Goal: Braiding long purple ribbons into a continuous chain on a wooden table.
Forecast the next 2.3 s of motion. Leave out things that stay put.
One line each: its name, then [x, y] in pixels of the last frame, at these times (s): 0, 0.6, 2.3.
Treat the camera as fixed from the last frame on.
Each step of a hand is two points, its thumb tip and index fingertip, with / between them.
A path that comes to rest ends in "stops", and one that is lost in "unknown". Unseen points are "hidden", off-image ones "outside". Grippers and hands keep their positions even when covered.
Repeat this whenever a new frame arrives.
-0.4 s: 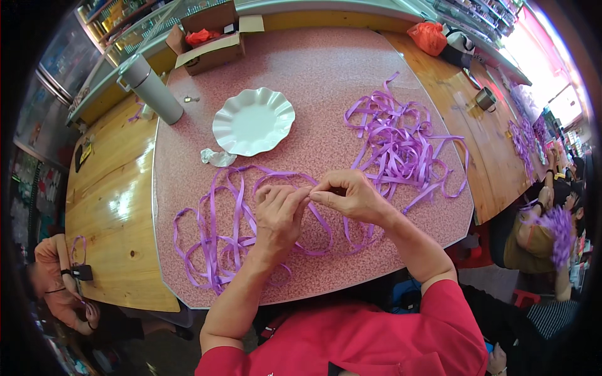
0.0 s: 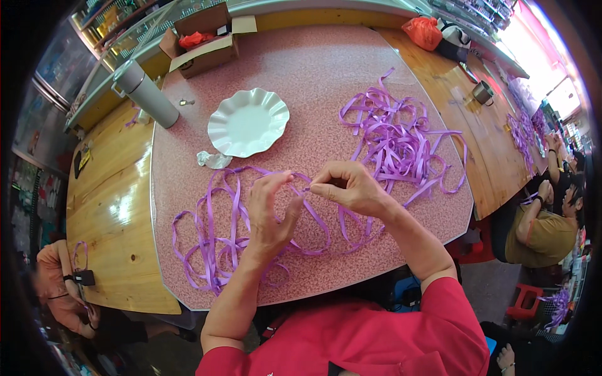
long purple ribbon: [308, 189] [297, 203] [375, 263]
left hand: [296, 197]/[290, 178] [291, 205]/[292, 205] [351, 268]/[355, 260]
right hand: [314, 188]/[315, 188] [303, 203]/[303, 199] [372, 275]/[372, 263]

